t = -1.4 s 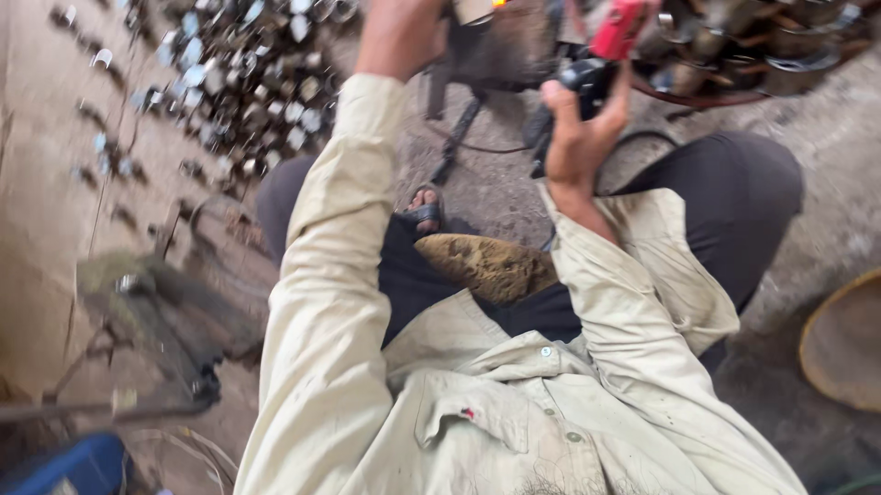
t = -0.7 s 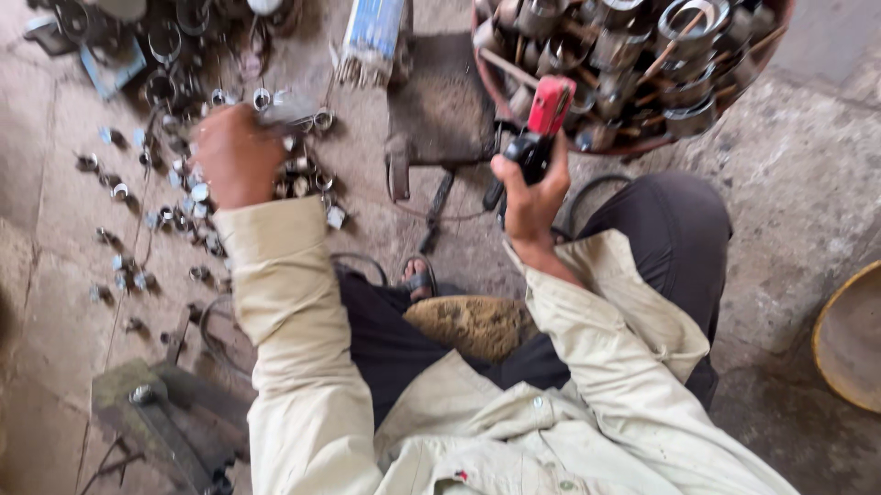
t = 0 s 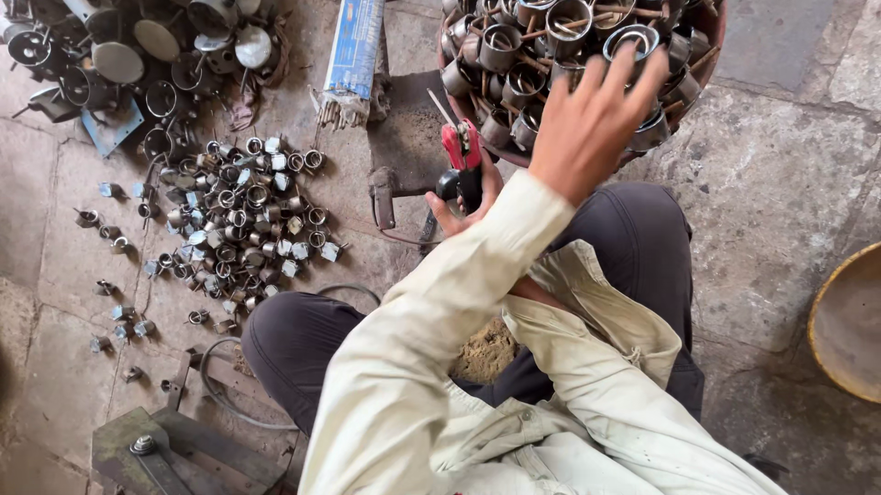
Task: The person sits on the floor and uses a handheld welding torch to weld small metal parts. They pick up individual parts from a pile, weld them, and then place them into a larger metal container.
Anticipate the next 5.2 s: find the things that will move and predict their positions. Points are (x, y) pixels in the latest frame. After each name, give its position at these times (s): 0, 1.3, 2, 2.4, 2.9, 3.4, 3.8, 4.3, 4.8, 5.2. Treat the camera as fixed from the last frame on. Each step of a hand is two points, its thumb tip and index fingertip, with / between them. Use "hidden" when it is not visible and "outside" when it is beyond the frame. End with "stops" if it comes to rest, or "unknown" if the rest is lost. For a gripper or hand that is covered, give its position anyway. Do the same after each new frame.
small metal cup with rod and cover plate: hidden (400, 148) (393, 139) (394, 132) stops
left hand: (614, 100)/(658, 43) (382, 159)/(379, 147) (348, 149)/(348, 140) (366, 148)/(367, 145) (362, 147)/(364, 141) (361, 147)/(367, 142) (361, 148)/(367, 145) (359, 149)/(367, 141) (373, 140)/(368, 138) (362, 143)/(369, 144)
right hand: (429, 197)/(474, 141) (449, 192)/(479, 158) (441, 190)/(473, 162) (429, 193)/(462, 164) (428, 195)/(461, 166) (429, 194)/(460, 167) (430, 193)/(460, 163) stops

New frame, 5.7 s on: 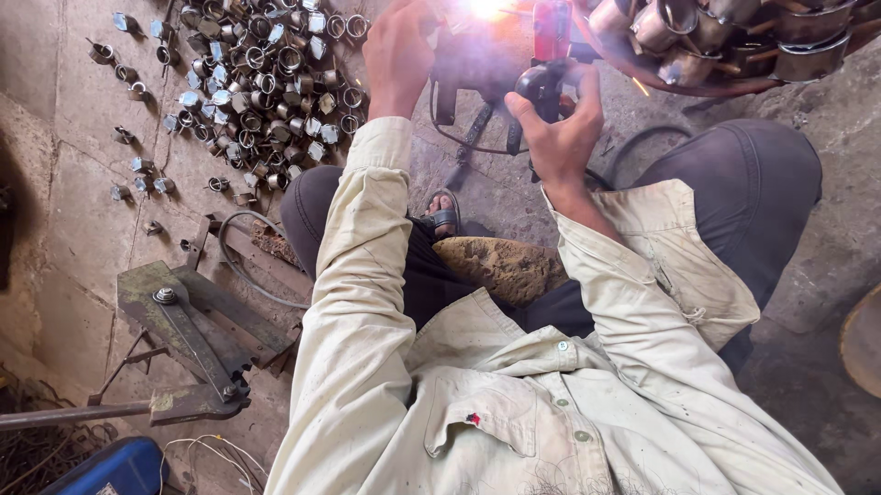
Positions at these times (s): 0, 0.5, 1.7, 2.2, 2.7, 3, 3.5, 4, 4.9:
red and black welding electrode holder: (546, 74) (546, 75) (551, 76) (546, 72) (546, 74) (551, 72) (546, 70) (501, 78) (544, 59)
right hand: (513, 92)/(547, 68) (511, 95)/(553, 75) (514, 94)/(554, 68) (512, 94)/(550, 65) (518, 88)/(553, 59) (537, 75)/(550, 61) (518, 86)/(550, 58) (492, 118)/(524, 70) (513, 81)/(551, 43)

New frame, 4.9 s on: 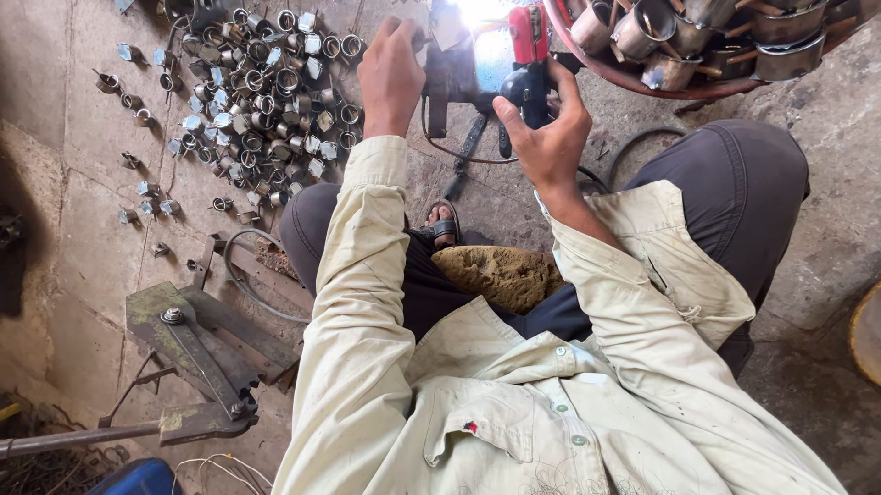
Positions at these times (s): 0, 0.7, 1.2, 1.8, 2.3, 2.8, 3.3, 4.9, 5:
red and black welding electrode holder: (529, 77) (530, 76) (543, 70) (556, 74) (564, 69) (562, 71) (562, 76) (550, 66) (542, 21)
small metal cup with rod and cover plate: (450, 25) (449, 24) (448, 25) (447, 32) (435, 35) (444, 28) (442, 28) (438, 35) (438, 35)
left hand: (413, 45)/(418, 35) (413, 43)/(420, 39) (413, 48)/(424, 37) (407, 53)/(420, 46) (400, 59)/(406, 60) (399, 41)/(417, 38) (401, 39)/(414, 42) (365, 39)/(354, 24) (348, 38)/(333, 23)
right hand: (500, 99)/(535, 61) (498, 95)/(532, 58) (512, 89)/(549, 51) (525, 90)/(567, 49) (533, 88)/(578, 51) (529, 93)/(576, 51) (528, 96)/(573, 54) (519, 120)/(556, 49) (509, 74)/(568, 7)

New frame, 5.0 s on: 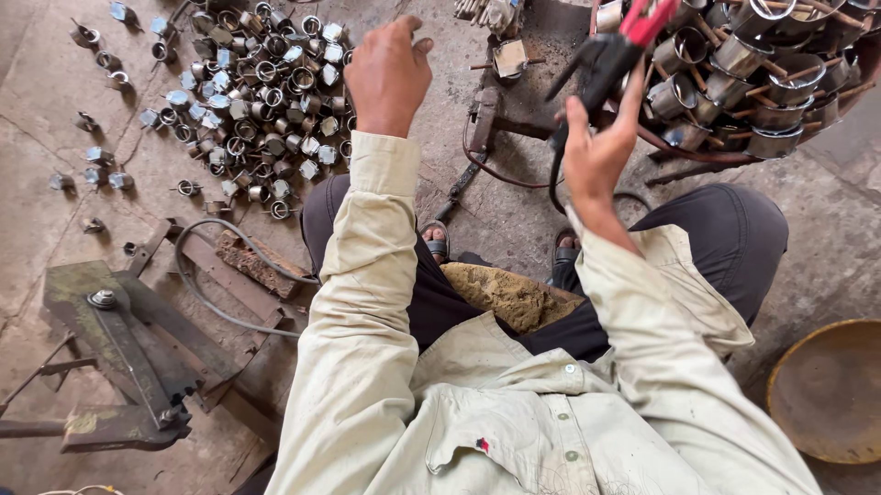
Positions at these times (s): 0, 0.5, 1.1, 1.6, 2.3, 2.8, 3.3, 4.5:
red and black welding electrode holder: (615, 63) (554, 2) outside (695, 75) (729, 134) (819, 150) (817, 144) (680, 114)
small metal cup with rod and cover plate: (509, 59) (509, 59) (509, 59) (503, 49) (264, 22) hidden hidden hidden
small metal cup with rod and cover plate: hidden hidden hidden hidden hidden hidden outside (492, 72)
left hand: (425, 40)/(413, 24) (415, 24)/(396, 13) (425, 47)/(427, 37) (465, 68)/(468, 65) (306, 60)/(279, 34) (617, 73)/(661, 26) (693, 22)/outside (471, 74)/(477, 65)
right hand: (572, 102)/(642, 56) (545, 5)/outside outside (660, 118)/(718, 72) (670, 161)/(728, 121) (806, 163)/(810, 120) (811, 159)/(807, 116) (673, 127)/(664, 101)

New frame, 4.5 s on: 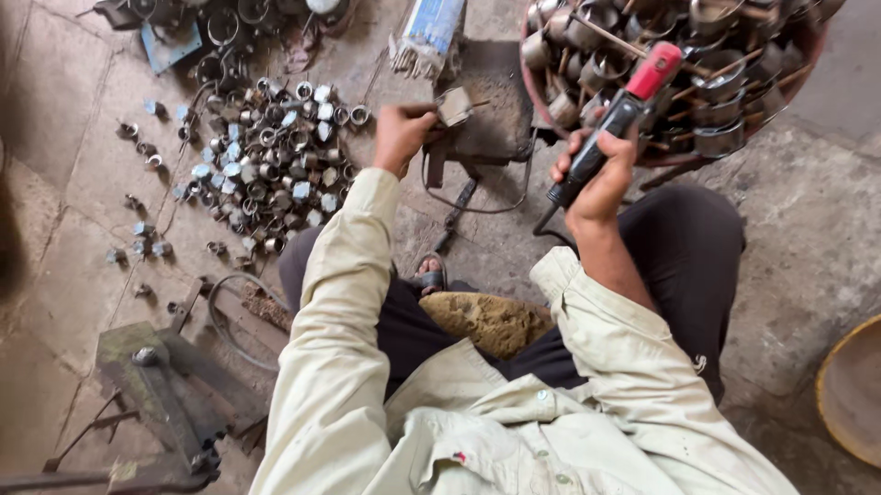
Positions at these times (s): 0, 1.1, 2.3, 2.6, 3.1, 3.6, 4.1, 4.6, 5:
red and black welding electrode holder: (617, 121) (531, 138) (514, 138) (510, 136) (509, 132) stops
left hand: (436, 111)/(441, 102) (421, 105)/(422, 94) (434, 107)/(435, 104) stops
right hand: (610, 134)/(602, 111) (500, 161)/(539, 127) (483, 165)/(524, 126) (481, 168)/(519, 130) (480, 167)/(519, 125) (482, 165)/(523, 118) stops

